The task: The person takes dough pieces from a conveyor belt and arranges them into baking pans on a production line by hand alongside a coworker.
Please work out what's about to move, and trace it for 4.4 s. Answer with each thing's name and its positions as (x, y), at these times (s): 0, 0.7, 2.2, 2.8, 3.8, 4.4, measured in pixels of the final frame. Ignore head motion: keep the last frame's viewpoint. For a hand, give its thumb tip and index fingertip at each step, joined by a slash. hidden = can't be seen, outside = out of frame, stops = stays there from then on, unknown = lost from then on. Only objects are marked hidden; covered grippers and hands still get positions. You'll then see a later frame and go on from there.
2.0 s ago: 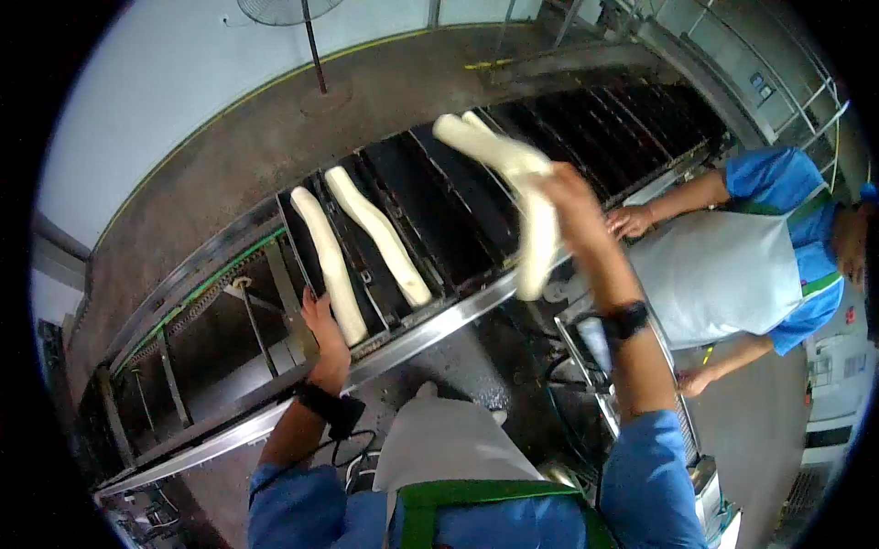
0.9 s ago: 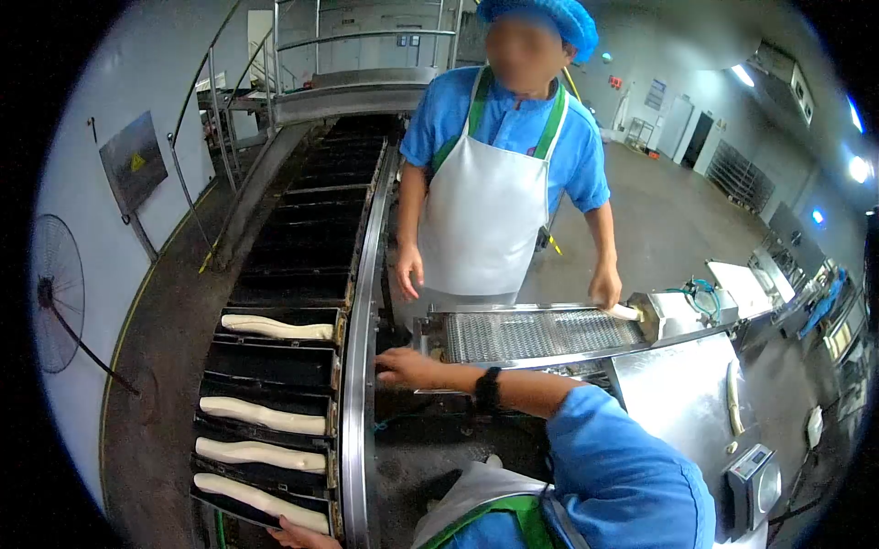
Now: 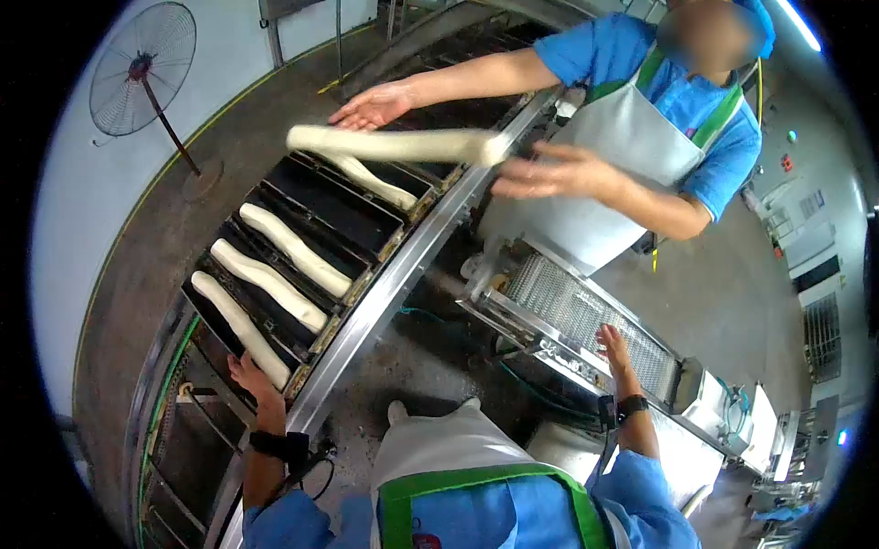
thick dough log: (398, 144) (340, 209) (441, 160) (441, 160) (441, 160) hidden
long dough log: hidden hidden (675, 326) (651, 327) (506, 129) (410, 182)
black multi-slot baking pan: (305, 258) (226, 324) (226, 324) (226, 324) (226, 324) hidden
black multi-slot baking pan: (426, 117) (426, 117) (457, 156) (423, 203) (333, 244) hidden
left hand: (246, 354)/(233, 353) (367, 231)/(363, 225) (522, 172)/(523, 157) (510, 202)/(505, 195) (367, 239)/(367, 240) (418, 188)/(407, 184)
right hand: (605, 328)/(600, 327) (636, 337)/(633, 340) (661, 336)/(662, 337) (675, 345)/(679, 336) (512, 135)/(512, 131) (557, 236)/(557, 233)

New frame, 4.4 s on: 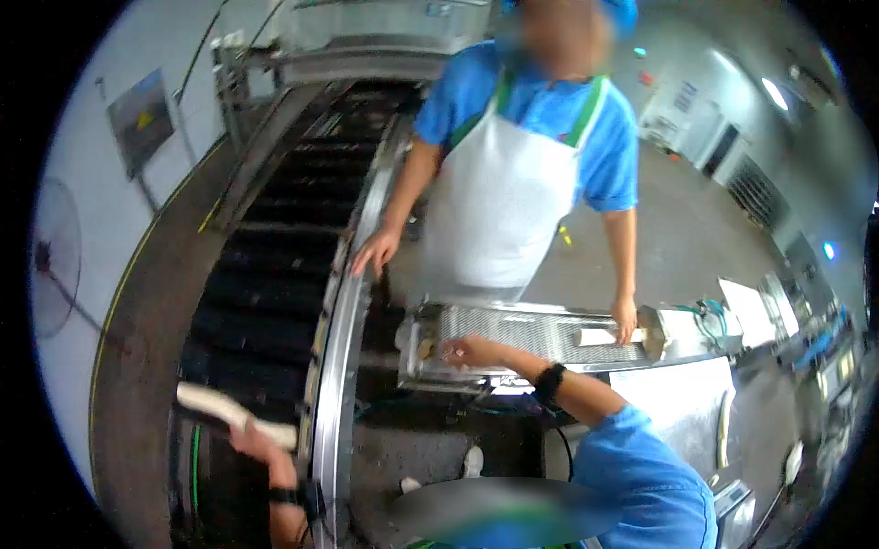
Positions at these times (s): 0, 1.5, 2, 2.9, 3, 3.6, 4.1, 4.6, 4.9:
long dough log: (236, 416) (250, 386) (242, 384) (230, 406) stops
long dough log: hidden (635, 340) (628, 352) (411, 288) (309, 308) (222, 346) (263, 352) stops
left hand: (250, 418)/(235, 420) (251, 386)/(240, 388) (243, 390)/(230, 395) (244, 415)/(225, 419) (244, 417)/(224, 421) (247, 403)/(228, 407) (246, 405)/(237, 403) (243, 402)/(228, 402) (266, 394)/(248, 397)
right hand: (450, 361)/(445, 351) (628, 354)/(631, 361) (619, 354)/(623, 352) (526, 302)/(498, 283) (407, 318)/(377, 303) (272, 368)/(262, 346) (453, 325)/(448, 316) (614, 353)/(619, 351) (622, 354)/(626, 339)

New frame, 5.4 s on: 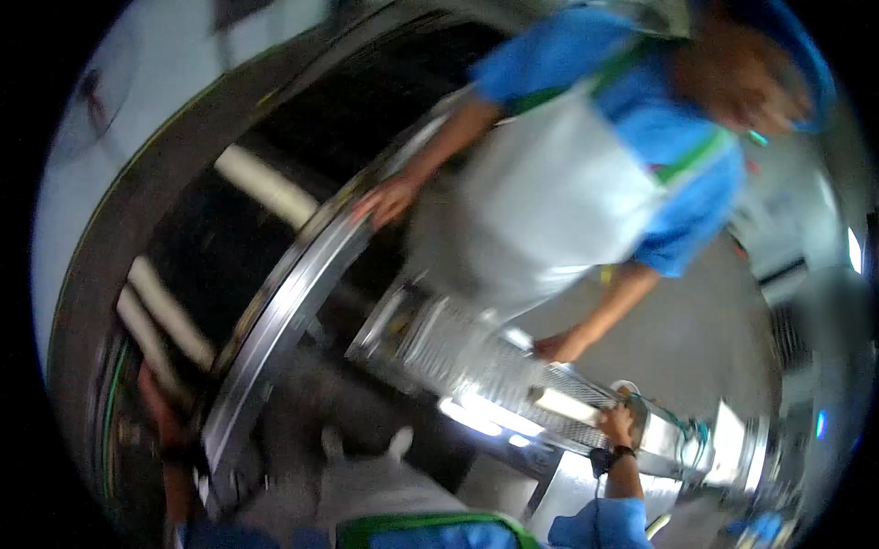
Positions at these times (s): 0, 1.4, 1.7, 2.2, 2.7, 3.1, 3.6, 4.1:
crooked dough log: (577, 409) (177, 272) (180, 272) (186, 301) stops
long dough log: hidden hidden (589, 429) (589, 429) (589, 429) (559, 402) (529, 400) (155, 252)
black multi-slot baking pan: (213, 268) (213, 268) (213, 268) (213, 268) (213, 268) (213, 268) (198, 302) (165, 307)
left hand: (151, 375)/(157, 362) (157, 383)/(150, 375) (155, 370)/(154, 362) (192, 351)/(185, 339) unknown
right hand: (603, 419)/(607, 412) (208, 315)/(215, 297) (213, 322)/(220, 297) (484, 395)/(498, 378) unknown

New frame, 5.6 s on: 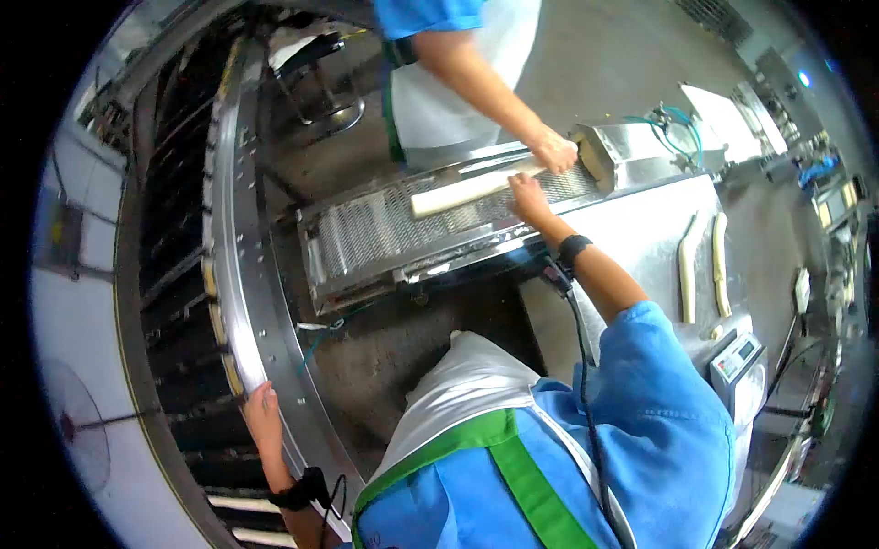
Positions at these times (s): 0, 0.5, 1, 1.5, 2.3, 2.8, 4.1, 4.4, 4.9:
black multi-slot baking pan: (199, 398) (211, 384) (198, 434) (206, 461) hidden hidden outside outside hidden
black multi-slot baking pan: (172, 220) (172, 220) (172, 220) (162, 301) hidden hidden (209, 437) (221, 473) (234, 494)
black multi-slot baking pan: hidden hidden (176, 146) (176, 146) (176, 146) (176, 146) (176, 146) (176, 146) (182, 303)
left hand: (270, 396)/(267, 387) (280, 340)/(273, 326) (268, 322)/(239, 313) (232, 343)/(210, 331) (265, 275)/(250, 255) (279, 283)/(264, 266) (280, 337)/(251, 327) (233, 355)/(214, 367) (208, 387)/(207, 397)
right hand: (511, 203)/(510, 182) (545, 203)/(550, 194) (541, 212)/(542, 205) (520, 223)/(518, 214) (573, 333)/(594, 311) (575, 304)/(593, 278) (563, 164)/(567, 144) (543, 172)/(548, 151) (545, 193)/(551, 174)

